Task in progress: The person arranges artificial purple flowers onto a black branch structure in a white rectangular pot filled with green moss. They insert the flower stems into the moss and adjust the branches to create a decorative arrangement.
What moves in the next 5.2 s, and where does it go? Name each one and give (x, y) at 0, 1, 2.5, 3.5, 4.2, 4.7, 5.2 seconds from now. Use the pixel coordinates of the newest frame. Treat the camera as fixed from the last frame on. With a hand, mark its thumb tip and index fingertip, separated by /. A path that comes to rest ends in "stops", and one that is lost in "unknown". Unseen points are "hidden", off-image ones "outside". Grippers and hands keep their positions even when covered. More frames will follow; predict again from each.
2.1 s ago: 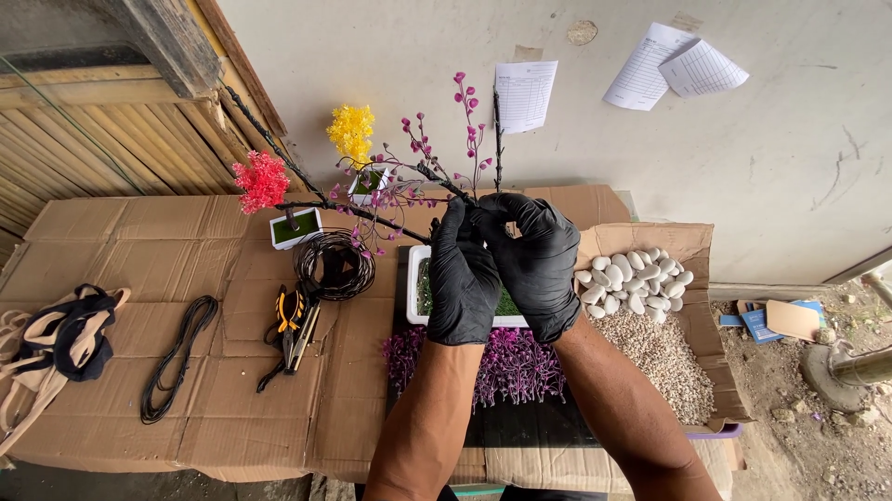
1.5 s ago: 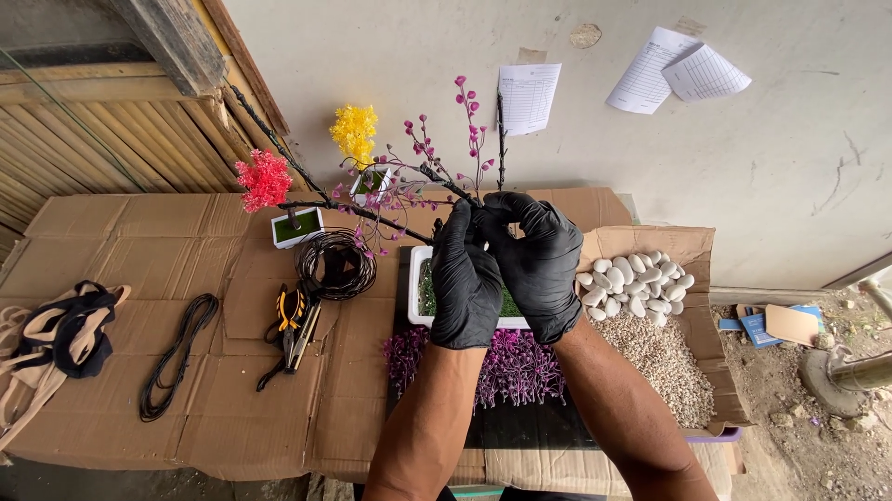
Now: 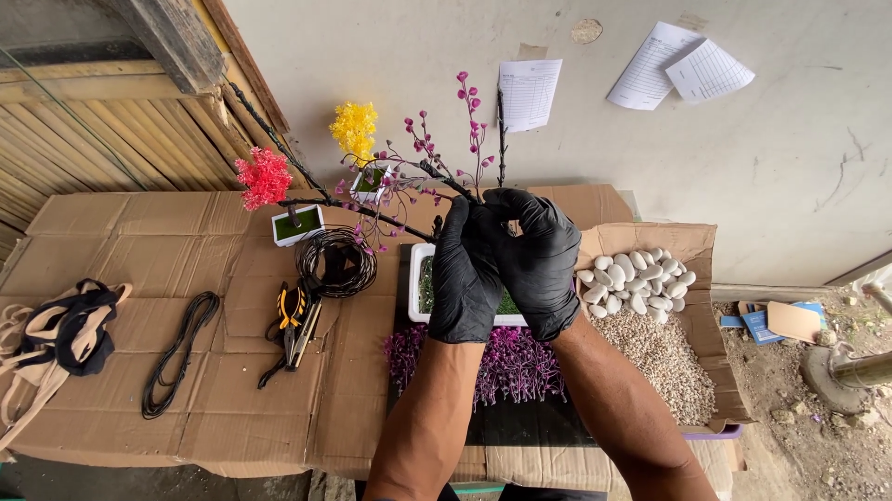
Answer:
left hand: (438, 227)/(470, 202) (447, 218)/(476, 198) (458, 394)/(465, 388) (463, 422)/(464, 407) (482, 411)/(472, 385) (476, 406)/(470, 390) (469, 384)/(459, 390)
right hand: (481, 209)/(489, 198) (481, 209)/(488, 189) (516, 399)/(518, 394) (457, 368)/(470, 358) (461, 349)/(467, 359) (466, 353)/(467, 362) (471, 368)/(476, 350)

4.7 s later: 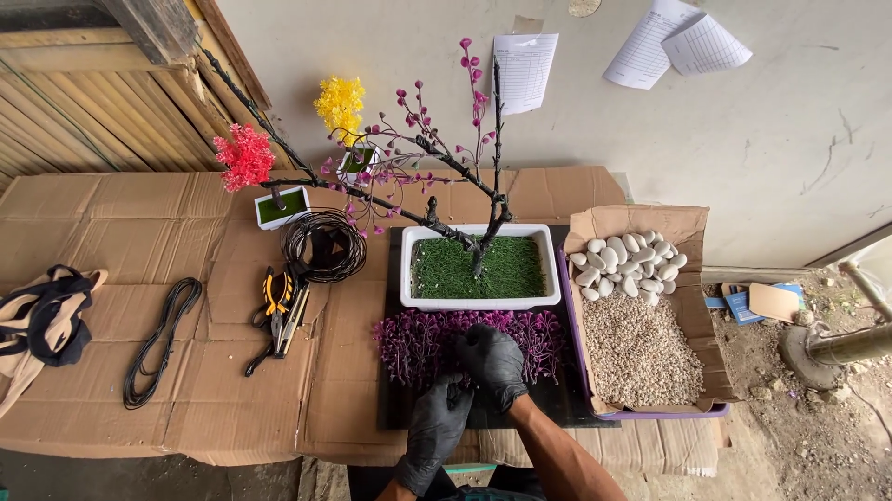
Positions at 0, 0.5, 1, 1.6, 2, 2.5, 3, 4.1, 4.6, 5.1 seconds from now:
purple flower sprig: hidden hidden hidden (444, 307) (453, 304) (457, 326) (495, 312) (574, 142) (552, 141) (540, 134)
left hand: (472, 392)/(465, 376) (464, 370)/(454, 375) (443, 367)/(444, 365) (449, 354)/(450, 345) (461, 349)/(457, 342) (472, 365)/(468, 358) (497, 355)/(492, 359) (512, 217)/(503, 196) (512, 206)/(506, 193) (510, 204)/(506, 197)
right hand: (461, 339)/(461, 347) (466, 353)/(471, 336) (469, 354)/(471, 344) (470, 361)/(470, 354) (465, 359)/(463, 352) (474, 374)/(476, 371) (495, 366)/(502, 354) (524, 192)/(543, 184) (514, 189)/(526, 179) (510, 184)/(521, 173)

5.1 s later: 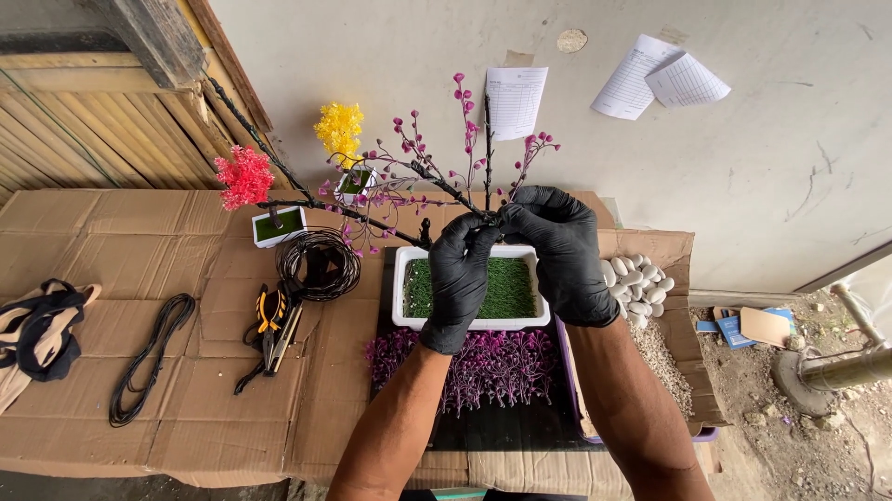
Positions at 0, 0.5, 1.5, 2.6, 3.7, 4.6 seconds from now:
purple flower sprig: (527, 160) (525, 161) (499, 171) (502, 165) (519, 152) (539, 172)
right hand: (497, 206)/(509, 196) (498, 211)/(511, 201) (497, 209)/(506, 201) (493, 209)/(505, 199) (489, 217)/(499, 207) (493, 212)/(496, 223)

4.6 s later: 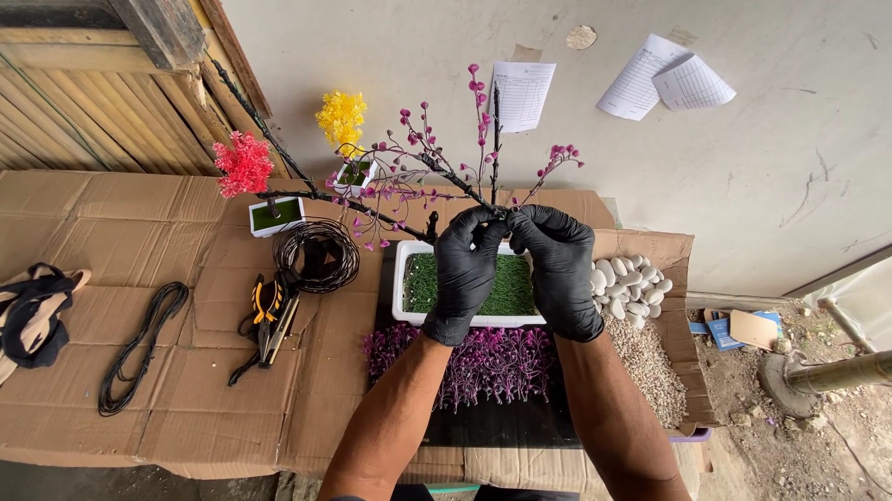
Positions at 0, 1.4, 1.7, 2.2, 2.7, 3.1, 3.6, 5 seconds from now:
purple flower sprig: hidden hidden hidden hidden hidden (570, 355) (465, 333) (425, 316)
left hand: (507, 217)/(503, 212) (509, 223)/(507, 216) (510, 223)/(506, 217) (517, 222)/(502, 211) (512, 225)/(500, 214) (483, 309)/(481, 295) (481, 386)/(479, 377) (487, 347)/(486, 341)
right hand: (504, 207)/(507, 218) (515, 375)/(515, 362) (503, 394)/(514, 376) (507, 387)/(515, 369) (523, 387)/(530, 372) (542, 396)/(543, 387) (487, 386)/(489, 375) (493, 349)/(491, 349)

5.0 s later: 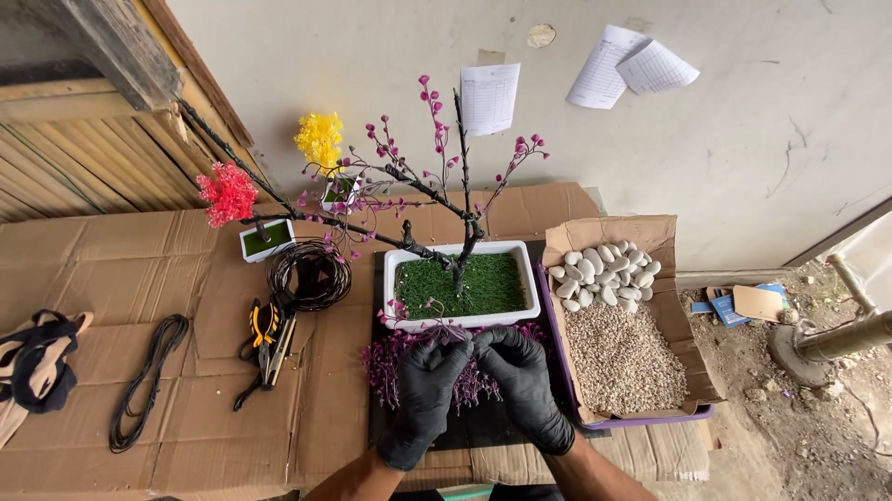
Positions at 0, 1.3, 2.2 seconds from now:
purple flower sprig: (408, 320) (411, 230) (412, 239)
left hand: (472, 345)/(470, 339) (467, 211)/(452, 234) (462, 223)/(447, 225)
right hand: (476, 346)/(474, 346) (462, 219)/(473, 214) (463, 218)/(472, 213)

